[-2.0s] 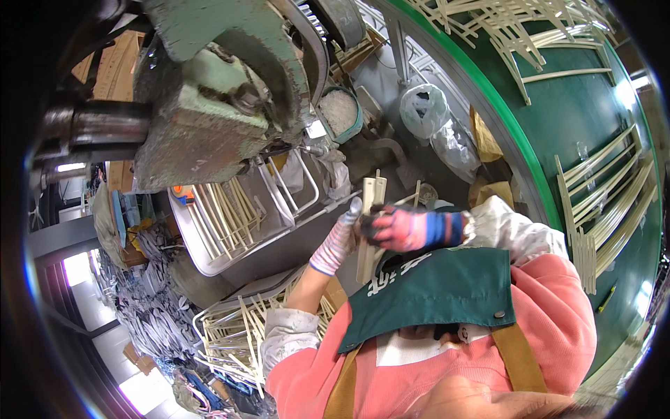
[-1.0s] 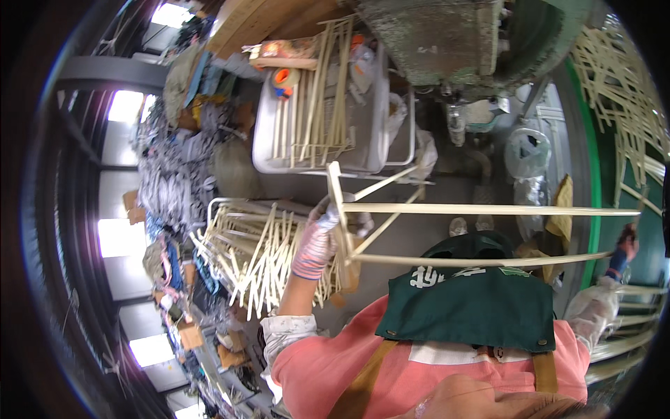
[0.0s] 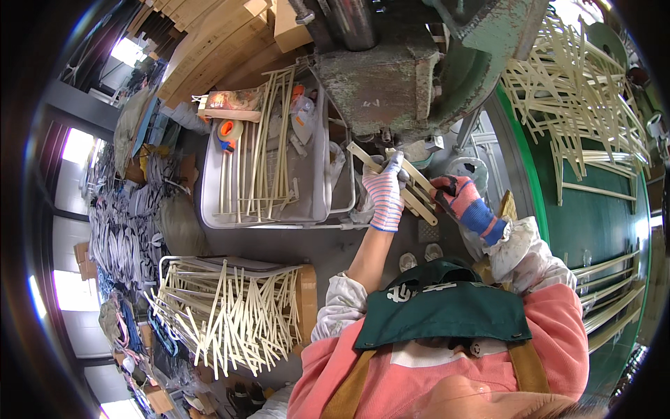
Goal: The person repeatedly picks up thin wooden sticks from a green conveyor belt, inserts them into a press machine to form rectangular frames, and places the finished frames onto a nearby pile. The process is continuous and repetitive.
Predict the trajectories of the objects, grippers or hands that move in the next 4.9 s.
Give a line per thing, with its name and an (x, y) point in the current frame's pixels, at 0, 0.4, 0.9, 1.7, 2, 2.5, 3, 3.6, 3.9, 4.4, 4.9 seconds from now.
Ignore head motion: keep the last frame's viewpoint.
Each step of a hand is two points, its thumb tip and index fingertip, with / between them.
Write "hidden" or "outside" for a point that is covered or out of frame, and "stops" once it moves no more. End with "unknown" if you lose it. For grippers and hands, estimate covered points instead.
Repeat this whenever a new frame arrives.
cream two-rail stick frame: (392, 185) (391, 184) (390, 200) (372, 207) (374, 210) (378, 205) (367, 201) (366, 198) (362, 196) (364, 191) (359, 237)
cream two-rail stick frame: (421, 183) (416, 201) (416, 201) (416, 201) (416, 201) (416, 201) (418, 202) (423, 192) (423, 190) (428, 189) (409, 285)
left hand: (398, 154)/(383, 158) (400, 152)/(382, 157) (388, 178)/(387, 172) (376, 196)/(367, 172) (380, 199)/(378, 174) (387, 191)/(386, 165) (383, 187)/(387, 167) (362, 196)/(363, 201) (361, 193)/(363, 198) (352, 188)/(356, 191) (325, 230)/(312, 227)
right hand: (435, 192)/(427, 189) (414, 147)/(416, 144) (417, 150)/(417, 149) (410, 147)/(405, 146) (400, 152)/(397, 139) (404, 148)/(398, 143) (408, 198)/(418, 186) (435, 181)/(433, 191) (436, 179)/(435, 189) (439, 178)/(435, 184) (469, 208)/(460, 208)

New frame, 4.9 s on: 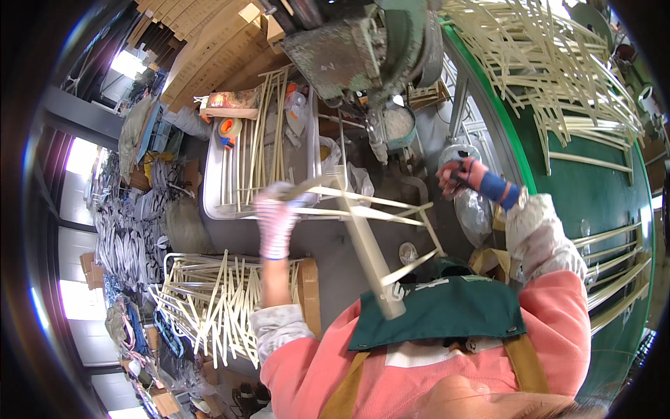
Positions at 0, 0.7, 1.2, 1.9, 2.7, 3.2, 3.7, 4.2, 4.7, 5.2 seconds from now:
cream two-rail stick frame: (340, 201) (313, 216) (383, 260) (370, 173) (367, 186) (372, 185) (374, 181) (358, 174) (343, 169) (353, 173)
cream two-rail stick frame: (387, 241) (344, 236) (406, 191) (398, 156) (398, 157) (398, 157) (407, 159) (397, 160) (387, 158) (391, 166)
left hand: (308, 194)/(298, 193) (262, 299)/(264, 298) (408, 254)/(412, 247) (378, 131)/(379, 139) (379, 150)/(382, 150) (373, 147)/(372, 138) (376, 142)/(374, 132) (371, 135)/(375, 131) (371, 138)/(377, 134) (377, 140)/(382, 132)
right hand: (449, 175)/(440, 176) (445, 151)/(445, 160) (425, 175)/(424, 172) (415, 157)/(410, 156) (390, 127)/(390, 125) (381, 128)/(376, 126) (381, 133)/(382, 134) (378, 131)/(378, 140) (378, 127)/(376, 137) (390, 146)/(388, 124)

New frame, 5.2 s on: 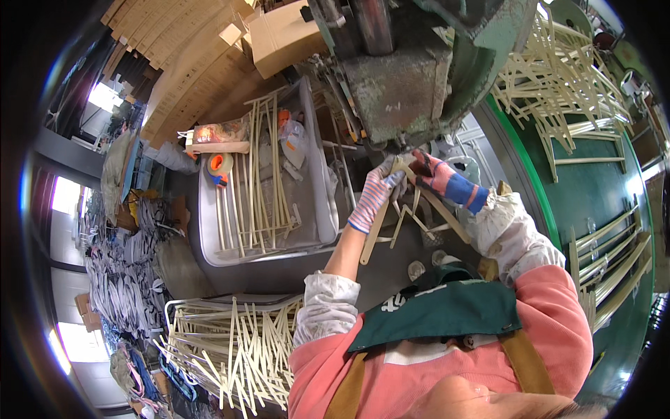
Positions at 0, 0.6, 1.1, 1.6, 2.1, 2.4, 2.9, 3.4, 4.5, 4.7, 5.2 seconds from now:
cream two-rail stick frame: (380, 212) (377, 214) (376, 208) (391, 240) (505, 257) (468, 222) (590, 245) (615, 241) (646, 150) (623, 75) (569, 49)
cream two-rail stick frame: (431, 205) (439, 199) (440, 191) (475, 224) (537, 212) (550, 208) (589, 207) (620, 255) (649, 154) (630, 82) (581, 56)
left hand: (404, 174)/(406, 163) (370, 216)/(375, 227) (374, 218)/(378, 223) (370, 264)/(363, 256) (494, 309)/(495, 293) (453, 230)/(434, 229) (575, 272)/(583, 247) (610, 228)/(618, 217) (610, 78)/(608, 65) (576, 80)/(571, 61) (551, 101)/(556, 81)
right hand: (414, 177)/(409, 153) (446, 185)/(447, 188) (453, 183)/(451, 179) (499, 217)/(503, 204) (570, 191)/(571, 179) (565, 183)/(569, 173) (596, 193)/(601, 198) unknown

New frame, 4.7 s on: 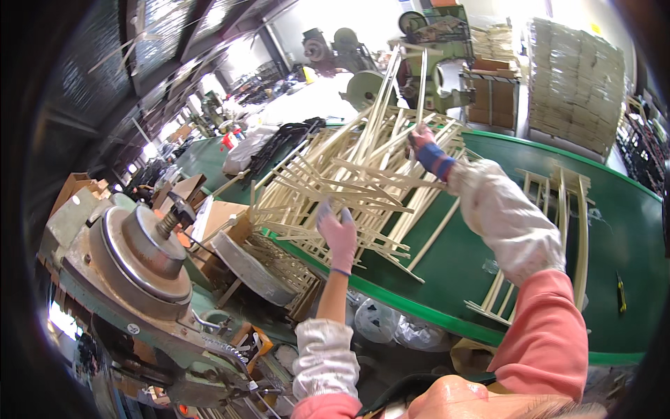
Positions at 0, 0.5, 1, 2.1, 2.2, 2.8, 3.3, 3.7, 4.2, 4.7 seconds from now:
cream two-rail stick frame: (393, 126) (347, 159) hidden hidden hidden hidden hidden hidden hidden hidden
cream two-rail stick frame: (398, 128) (352, 160) hidden hidden hidden hidden hidden hidden hidden hidden
cream two-rail stick frame: hidden hidden hidden (556, 257) (551, 269) (354, 382) outside outside outside outside
cream two-rail stick frame: hidden hidden hidden (562, 313) (556, 325) (363, 375) outside outside (399, 326) (312, 395)
left hand: (344, 209)/(330, 197) (334, 260)/(324, 240) (345, 188)/(355, 166) (593, 298)/(591, 250) (587, 312)/(588, 271) (350, 365)/(345, 358) outside outside outside (276, 398)/(286, 406)
right hand: (410, 127)/(409, 128) (349, 146)/(357, 147) (481, 250)/(483, 247) (606, 275)/(601, 255) (597, 277)/(591, 256) (363, 379)/(352, 374) (381, 342)/(383, 345) (391, 343)/(396, 343) (466, 267)/(462, 269) (333, 390)/(330, 381)

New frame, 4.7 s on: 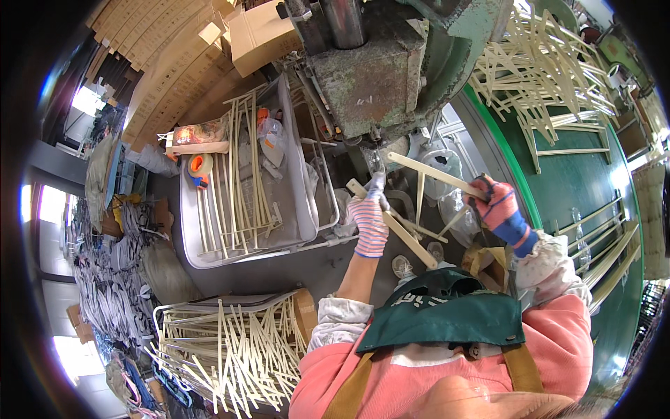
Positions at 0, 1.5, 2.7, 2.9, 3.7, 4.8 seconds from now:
cream two-rail stick frame: (392, 224) (380, 223) (373, 211) (364, 213) (355, 200) (301, 265)
cream two-rail stick frame: (440, 192) (410, 195) (415, 195) (421, 198) (412, 187) (337, 299)
left hand: (378, 175)/(381, 191) (377, 183)/(377, 172) (380, 164)/(379, 157) (377, 174)/(368, 158) (349, 206)/(353, 220) (182, 348)/(177, 338)
right hand: (470, 199)/(474, 188) (379, 148)/(377, 150) (398, 177)/(379, 154) (399, 177)/(379, 158) (419, 185)/(420, 190) (447, 195)/(437, 191)

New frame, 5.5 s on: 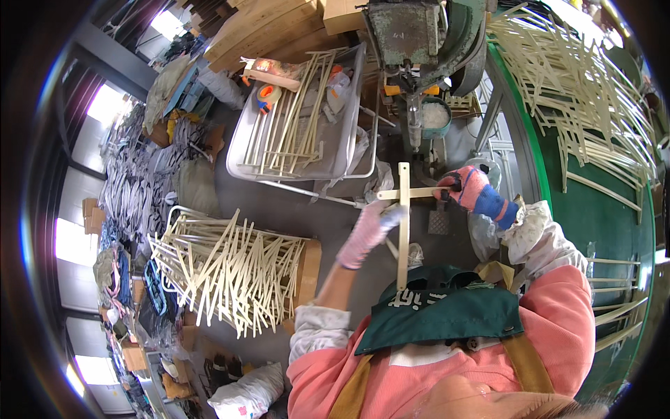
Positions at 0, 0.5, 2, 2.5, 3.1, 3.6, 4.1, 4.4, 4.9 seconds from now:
cream two-rail stick frame: (403, 226) (404, 173) (405, 159) (407, 155) (403, 152) (398, 150) (391, 144) (391, 142) (386, 140)
cream two-rail stick frame: (424, 199) (448, 160) (438, 148) (440, 146) (435, 147) (434, 140) (442, 156) (440, 155) (429, 133)
left hand: (394, 209)/(396, 206) (405, 133)/(408, 141) (411, 132)/(412, 132) (410, 127)/(407, 116) (412, 122)/(412, 113) (408, 117)/(408, 108) (411, 113)/(414, 108) (411, 113)/(414, 112) (411, 118)/(415, 120)
right hand: (445, 188)/(439, 187) (465, 148)/(466, 152) (434, 127)/(432, 127) (422, 126)/(420, 120) (423, 129)/(419, 125) (417, 125)/(415, 128) (424, 121)/(417, 136) (419, 125)/(417, 136) (417, 121)/(414, 130)

